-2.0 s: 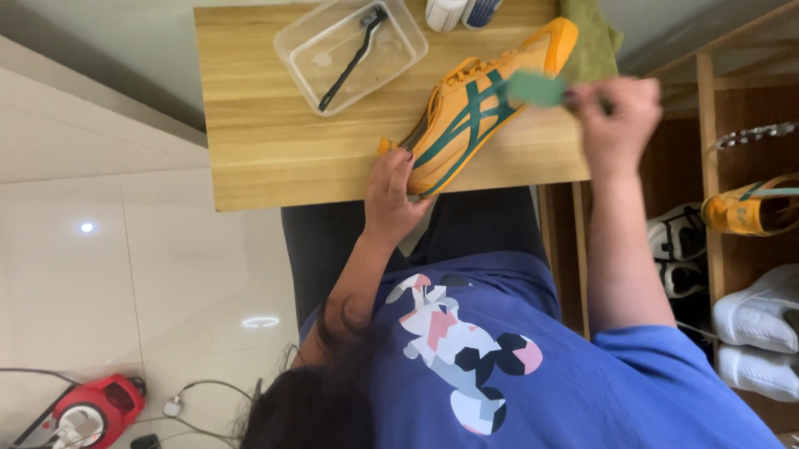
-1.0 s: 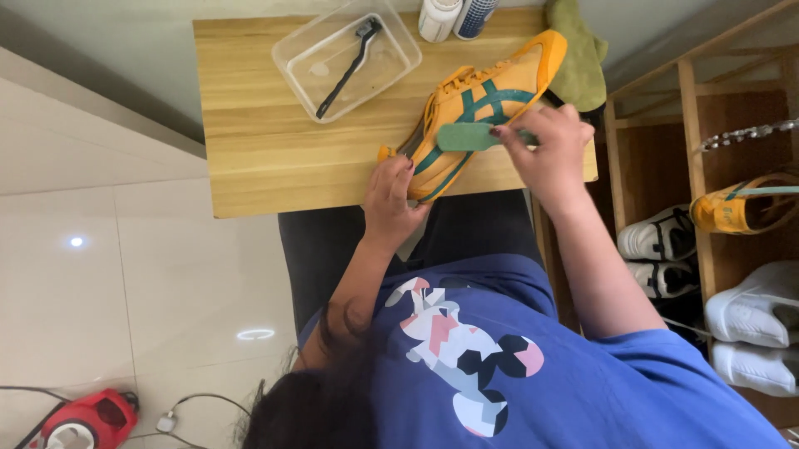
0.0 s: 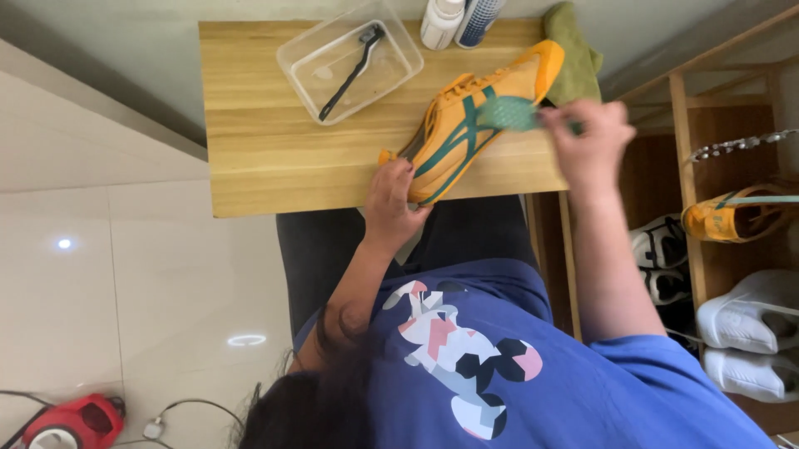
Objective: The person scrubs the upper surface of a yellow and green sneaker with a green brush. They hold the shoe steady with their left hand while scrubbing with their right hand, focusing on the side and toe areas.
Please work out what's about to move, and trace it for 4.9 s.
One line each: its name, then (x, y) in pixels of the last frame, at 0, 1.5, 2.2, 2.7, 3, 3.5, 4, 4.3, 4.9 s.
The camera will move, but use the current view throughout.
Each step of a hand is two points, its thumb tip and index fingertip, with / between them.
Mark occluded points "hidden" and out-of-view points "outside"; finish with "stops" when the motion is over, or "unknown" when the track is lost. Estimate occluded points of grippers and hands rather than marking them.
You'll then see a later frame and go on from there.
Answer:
green scrubbing brush: (522, 116) (485, 137) (557, 91) (568, 92) (545, 114) (496, 147) (491, 144) (469, 167) (524, 125)
right hand: (539, 114)/(551, 115) (499, 129)/(512, 137) (571, 83)/(589, 99) (584, 87)/(598, 99) (560, 110)/(569, 112) (508, 139)/(518, 144) (513, 131)/(520, 150) (481, 158)/(494, 164) (538, 121)/(548, 132)

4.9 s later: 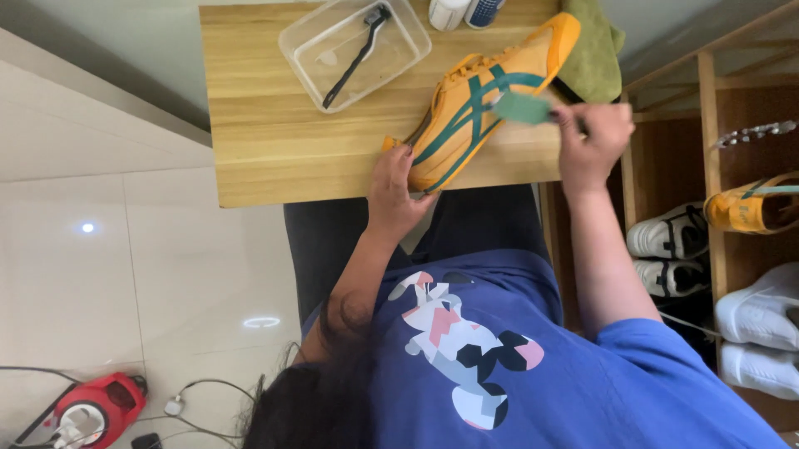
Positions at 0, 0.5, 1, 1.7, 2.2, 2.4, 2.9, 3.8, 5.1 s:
green scrubbing brush: (536, 111) (514, 122) (514, 124) (526, 113) (492, 134) (480, 121) (397, 61) (418, 28) (436, 47)
yellow sneaker with green stripes: (481, 104) (479, 103) (479, 104) (480, 105) (479, 102) (481, 109) (472, 113) (467, 112) (473, 112)
left hand: (437, 179)/(411, 149) (440, 179)/(413, 150) (438, 182)/(415, 153) (437, 182)/(416, 157) stops
right hand: (551, 107)/(561, 119) (532, 119)/(536, 132) (547, 115)/(536, 129) (546, 107)/(549, 118) (510, 123)/(519, 133) (504, 108)/(510, 115) (430, 43)/(412, 54) (447, 9)/(436, 14) (481, 37)/(449, 38)

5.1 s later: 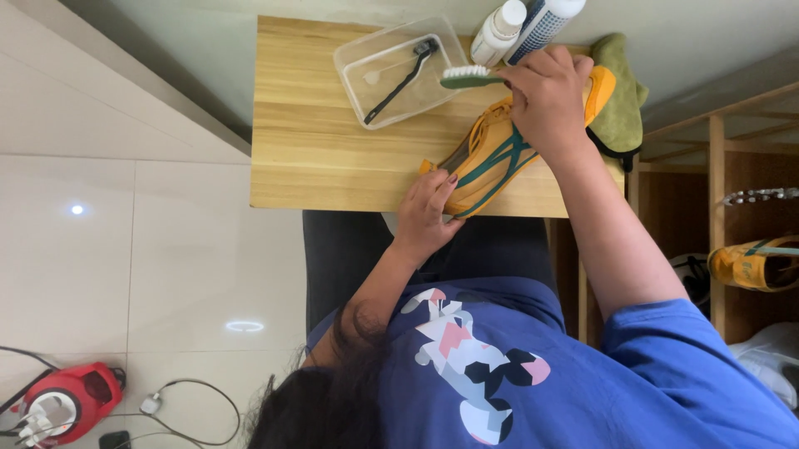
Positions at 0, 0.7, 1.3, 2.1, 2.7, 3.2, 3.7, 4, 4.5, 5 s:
green scrubbing brush: (483, 79) (490, 84) (500, 70) (493, 76) (494, 81) (499, 66) (580, 83) (586, 140) (614, 137) (610, 138)
yellow sneaker with green stripes: (512, 142) (513, 143) (515, 144) (512, 143) (513, 142) (511, 142) (520, 140) (530, 150) (534, 154) (519, 157)
left hand: (465, 204)/(454, 181) (463, 204)/(455, 183) (464, 207)/(454, 183) (464, 205)/(454, 181) (464, 206)/(454, 182) (464, 206)/(454, 181) (463, 204)/(459, 180) (469, 205)/(480, 188) (471, 207)/(484, 200) (441, 204)/(457, 187)
right hand: (527, 75)/(497, 72) (525, 86)/(505, 82) (535, 76)/(521, 74) (526, 82)/(513, 77) (528, 86)/(513, 82) (530, 80)/(524, 75) (605, 103)/(616, 89) (616, 158)/(625, 146) (633, 163)/(631, 148) (611, 168)/(624, 139)

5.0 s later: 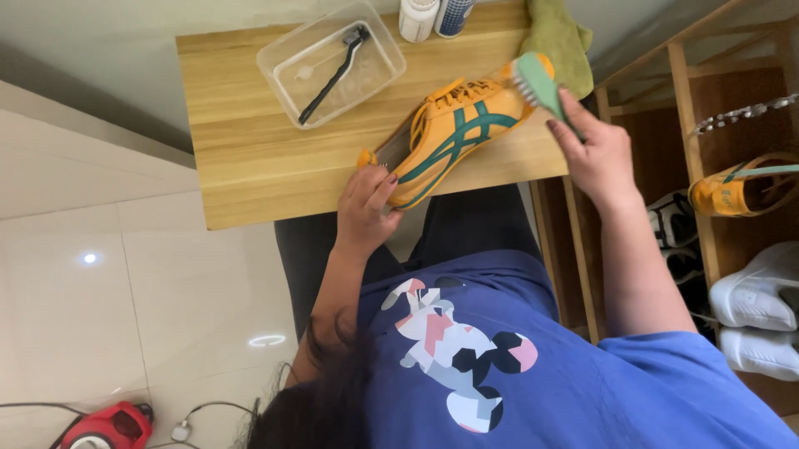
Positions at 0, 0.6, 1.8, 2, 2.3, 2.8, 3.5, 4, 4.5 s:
green scrubbing brush: (546, 94) (556, 94) (543, 103) (569, 83) (550, 83) (560, 80) (532, 118) (545, 110) (539, 119)
right hand: (553, 125)/(560, 92) (563, 127)/(569, 95) (552, 137)/(557, 106) (577, 113)/(586, 85) (552, 110)/(562, 91) (560, 105)/(574, 86) (536, 148)/(543, 121) (551, 142)/(558, 117) (548, 148)/(553, 123)

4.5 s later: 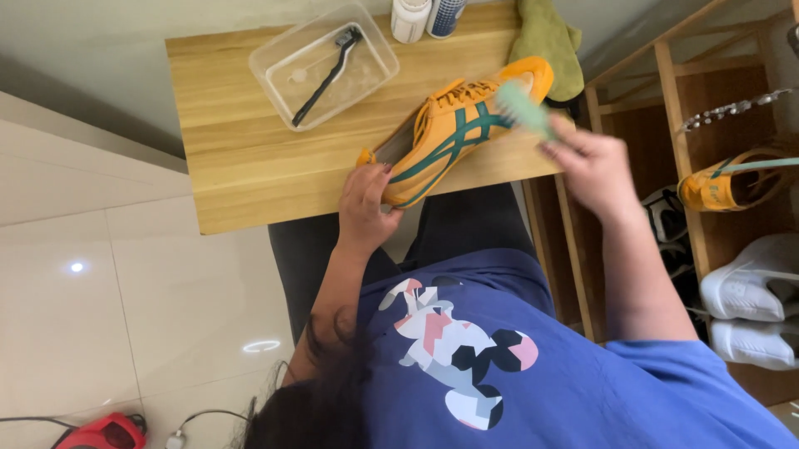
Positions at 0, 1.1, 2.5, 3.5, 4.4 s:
green scrubbing brush: (533, 117) (551, 98) (528, 116) (511, 125) (467, 149)
right hand: (542, 146)/(547, 122) (559, 115)/(571, 95) (540, 135)/(555, 116) (529, 150)/(533, 129) (485, 170)/(485, 154)

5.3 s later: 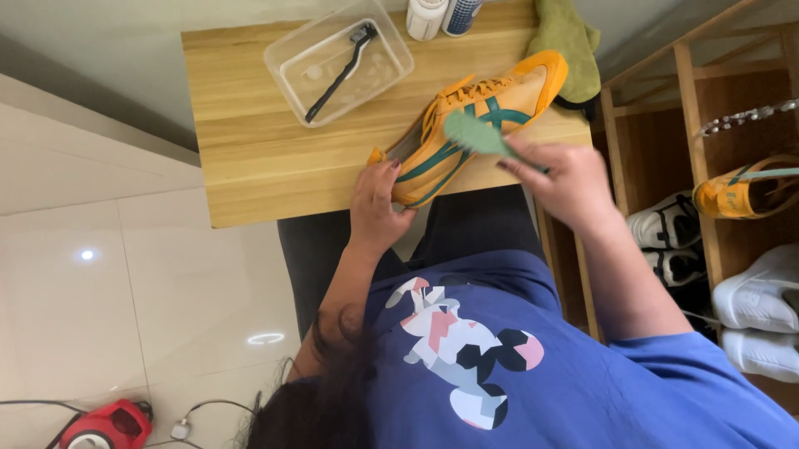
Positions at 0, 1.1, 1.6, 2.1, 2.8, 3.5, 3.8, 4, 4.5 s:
green scrubbing brush: (488, 141) (474, 144) (507, 114) (481, 148) (503, 123) (491, 133) (502, 117) (494, 85) (398, 51)
right hand: (502, 161)/(502, 140) (484, 167)/(487, 143) (517, 141)/(522, 117) (496, 169)/(496, 147) (512, 149)/(519, 125) (495, 160)/(500, 133) (512, 147)/(516, 120) (506, 115)/(509, 83) (414, 64)/(412, 42)

